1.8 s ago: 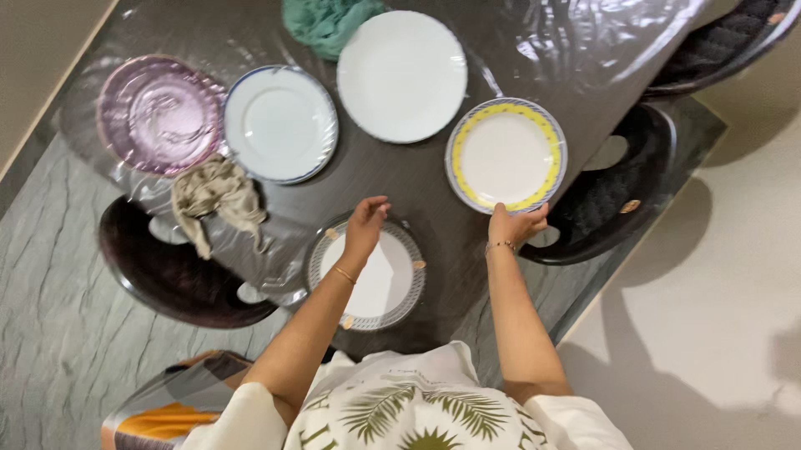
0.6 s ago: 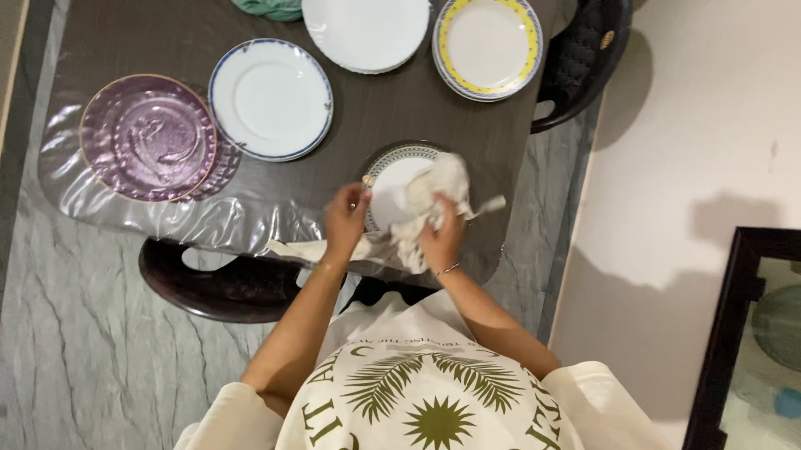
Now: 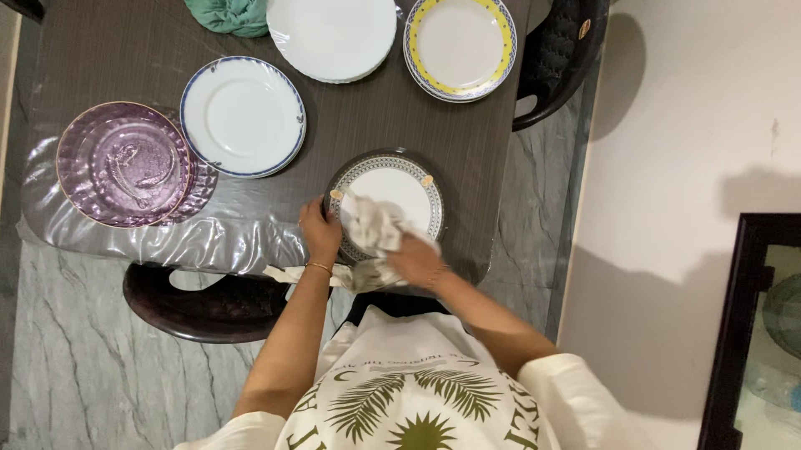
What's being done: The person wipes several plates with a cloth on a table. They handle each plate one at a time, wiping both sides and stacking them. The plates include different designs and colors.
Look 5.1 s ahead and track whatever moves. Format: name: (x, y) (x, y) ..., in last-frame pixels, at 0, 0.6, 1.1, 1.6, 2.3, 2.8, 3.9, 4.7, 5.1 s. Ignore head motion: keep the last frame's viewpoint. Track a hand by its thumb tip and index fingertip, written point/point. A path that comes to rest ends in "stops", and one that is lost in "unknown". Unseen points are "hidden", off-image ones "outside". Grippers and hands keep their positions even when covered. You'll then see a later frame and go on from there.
beige wiping cloth: (372, 231) (365, 203) (422, 180) (404, 208) (420, 160) (432, 238) (470, 246) (485, 185) (396, 204)
gray-rimmed patterned plate: (387, 207) (403, 225) (366, 181) (345, 191) (363, 205) (306, 207) (270, 251) stops
gray-rimmed patterned plate: hidden (393, 214) (393, 214) (393, 214) (393, 214) (393, 214) (386, 194) (421, 251) (416, 173)
left hand: (329, 215)/(322, 197) (358, 221)/(357, 206) (304, 196)/(304, 183) (229, 162)/(263, 188) (271, 197)/(318, 184) (271, 219)/(271, 182) (352, 245)/(376, 225) (367, 231)/(375, 217) (302, 162)/(318, 170)
right hand: (392, 263)/(389, 259) (368, 240)/(367, 207) (377, 240)/(390, 197) (398, 175)/(426, 146) (388, 164)/(398, 133) (462, 208)/(463, 208) (497, 233)/(498, 230) (450, 189)/(474, 163) (366, 242)/(377, 213)

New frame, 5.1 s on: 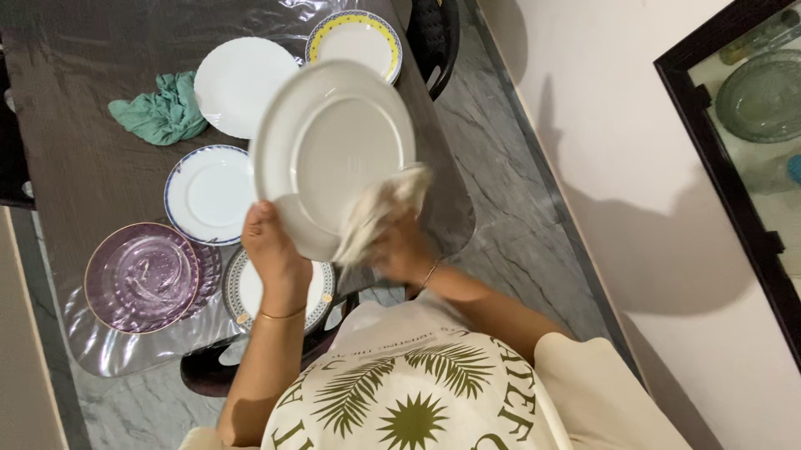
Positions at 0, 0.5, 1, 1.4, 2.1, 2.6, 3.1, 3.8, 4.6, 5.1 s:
beige wiping cloth: (379, 212) (404, 202) (386, 167) (401, 157) (463, 187) (464, 193) (496, 198) (403, 174) (436, 148) (409, 186)
gray-rimmed patterned plate: (334, 160) (341, 192) (380, 227) (328, 225) (282, 280) stops
gray-rimmed patterned plate: (359, 200) (359, 200) (359, 200) (359, 200) (359, 200) (359, 200) (366, 204) (381, 190) (345, 173) (371, 216)
left hand: (266, 205)/(286, 207) (260, 193)/(314, 177) (312, 220)/(348, 204) (255, 248)/(283, 225) (243, 315)/(251, 304) (274, 298)/(250, 292) (371, 268)/(383, 248) (329, 215)/(340, 204) (247, 201)/(266, 198) (310, 217)/(333, 216)
right hand: (355, 249)/(351, 220) (383, 225)/(390, 233) (334, 207)/(343, 155) (391, 182)/(396, 162) (462, 157)/(466, 152) (468, 163)/(472, 154) (517, 174)/(517, 163) (368, 185)/(370, 173) (427, 152)/(432, 124) (393, 200)/(387, 181)

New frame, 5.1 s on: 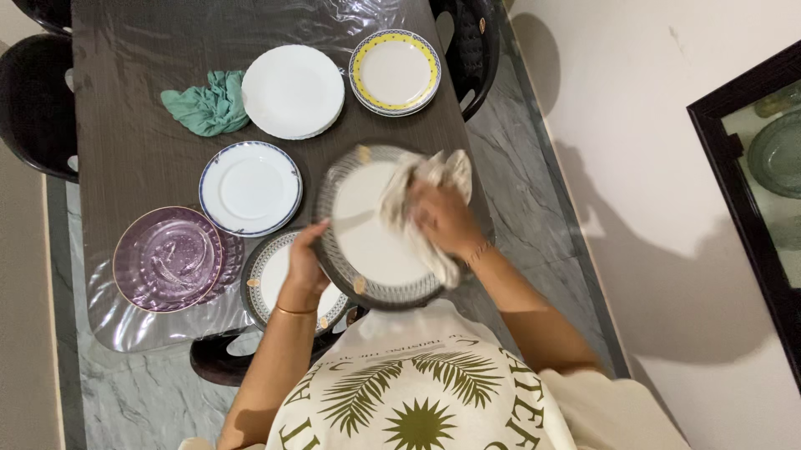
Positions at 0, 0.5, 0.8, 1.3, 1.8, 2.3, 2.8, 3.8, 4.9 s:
beige wiping cloth: (425, 200) (393, 190) (382, 208) (439, 200) (459, 238) (464, 238) (453, 221) (423, 166) (357, 243)
gray-rimmed patterned plate: (388, 226) (338, 206) (348, 228) (280, 262) (276, 285) (281, 276) (279, 285) stops
gray-rimmed patterned plate: hidden hidden hidden (389, 211) (389, 211) (393, 212) (402, 206) (393, 224) (363, 198)
left hand: (327, 221)/(348, 221) (266, 223)/(292, 207) (298, 234)/(311, 211) (239, 292)/(243, 281) (255, 320)/(245, 317) (268, 308)/(246, 317) (351, 243)/(337, 239) (330, 216)/(351, 208) (303, 209)/(337, 207)
right hand: (409, 212)/(405, 194) (380, 238)/(376, 217) (330, 252)/(334, 243) (453, 183)/(455, 172) (446, 211)/(458, 212) (435, 229)/(456, 224) (447, 215)/(451, 202) (378, 187)/(381, 170) (328, 277)/(337, 254)

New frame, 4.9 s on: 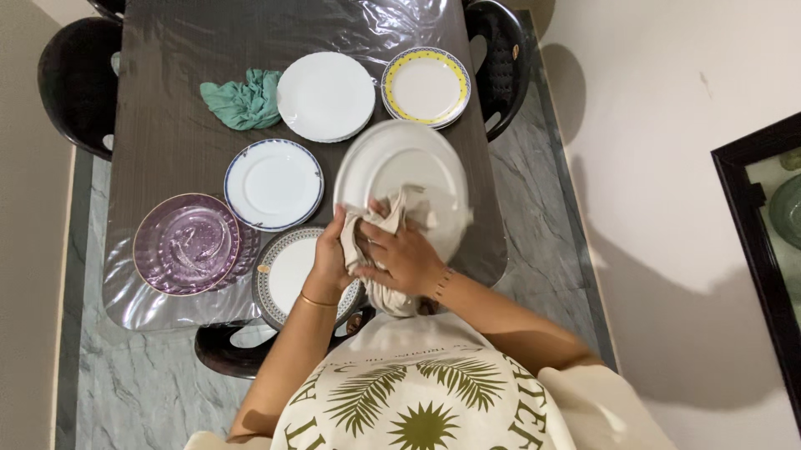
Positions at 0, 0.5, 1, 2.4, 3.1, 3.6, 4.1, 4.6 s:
beige wiping cloth: (388, 244) (411, 244) (461, 241) (553, 227) (376, 162) (394, 172) (468, 208) (447, 167)
gray-rimmed patterned plate: (400, 200) (354, 181) (305, 247) (299, 275) stops
gray-rimmed patterned plate: (389, 219) (389, 219) (389, 219) (398, 207) (395, 179) (401, 218) (375, 210) (424, 258)
left hand: (338, 203)/(370, 206) (283, 227)/(314, 198) (322, 275)/(314, 243) (382, 251)/(391, 234) (319, 234)/(359, 226) (375, 258)/(371, 245) (286, 200)/(307, 193) (354, 229)/(386, 233)
right hand: (356, 273)/(367, 252) (415, 204)/(426, 186) (496, 227)/(491, 208) (574, 227)/(595, 193) (352, 274)/(339, 246) (385, 196)/(387, 170) (421, 246)/(430, 219) (393, 190)/(381, 169)

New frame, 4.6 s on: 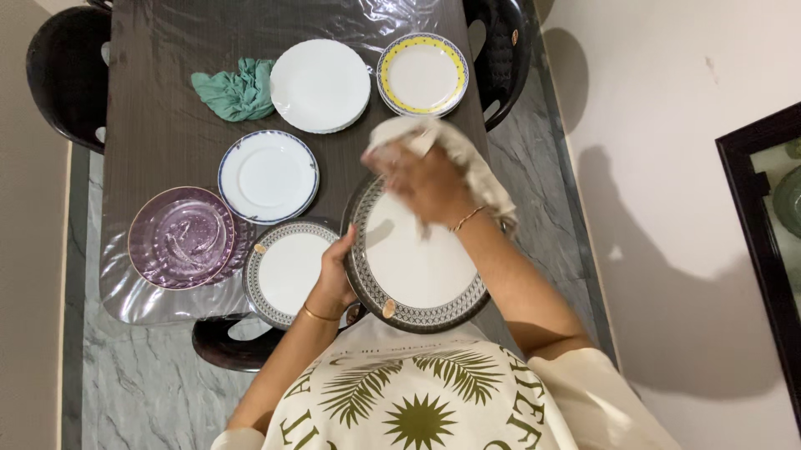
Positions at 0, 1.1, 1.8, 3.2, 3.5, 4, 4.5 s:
beige wiping cloth: (444, 156) (478, 241) (492, 221) (418, 195) (438, 204) (452, 119) (437, 167)
gray-rimmed patterned plate: (419, 250) (297, 254) (305, 261) stops
gray-rimmed patterned plate: (407, 213) (407, 213) (407, 213) (372, 168) (383, 177) (427, 212) (414, 192)
left hand: (350, 221)/(383, 225) (279, 285)/(265, 286) (383, 233)/(353, 223) (301, 189)/(315, 175) (314, 187)/(326, 162) (377, 215)/(386, 203) (344, 212)/(361, 205)
right hand: (390, 181)/(377, 160) (468, 256)/(475, 244) (507, 224)/(518, 206) (405, 261)/(403, 214) (428, 230)/(436, 204) (430, 195)/(433, 168) (405, 198)/(412, 166)

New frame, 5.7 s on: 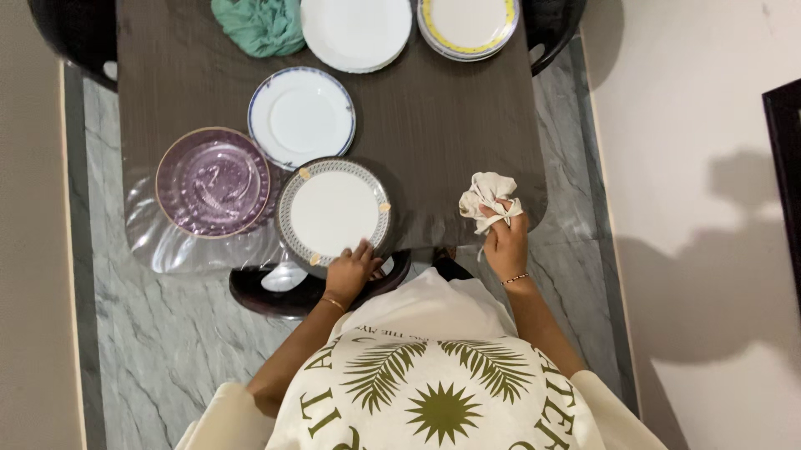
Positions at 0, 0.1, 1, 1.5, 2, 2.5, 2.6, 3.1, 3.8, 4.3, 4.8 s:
beige wiping cloth: (488, 202) (493, 202) (540, 202) (541, 180) (494, 108) (471, 120) (449, 156) (538, 196) (454, 225) (432, 259) (465, 198)
gray-rimmed patterned plate: (334, 211) (333, 216) (287, 269) stops
yellow-rimmed plate: (468, 15) (468, 15) (468, 15) (467, 39) (516, 20) (476, 97) (465, 97) (453, 172) (383, 213) (412, 199) (399, 190)
left hand: (377, 263)/(369, 247) (374, 262)/(366, 252) (467, 107)/(458, 74) (451, 118)/(454, 101) (446, 102)/(446, 98) (428, 183)/(437, 176) (412, 194)/(422, 180) (357, 202)/(377, 198) (334, 241)/(363, 200) (363, 230)/(390, 193) (345, 222)/(371, 190)
right hand: (495, 227)/(481, 208) (499, 227)/(487, 207) (548, 219)/(540, 203) (549, 203)/(541, 184) (500, 149)/(500, 114) (454, 160)/(454, 119) (421, 222)/(409, 190) (507, 171)/(500, 132) (468, 283)/(428, 251) (412, 264)/(392, 220) (457, 193)/(464, 159)

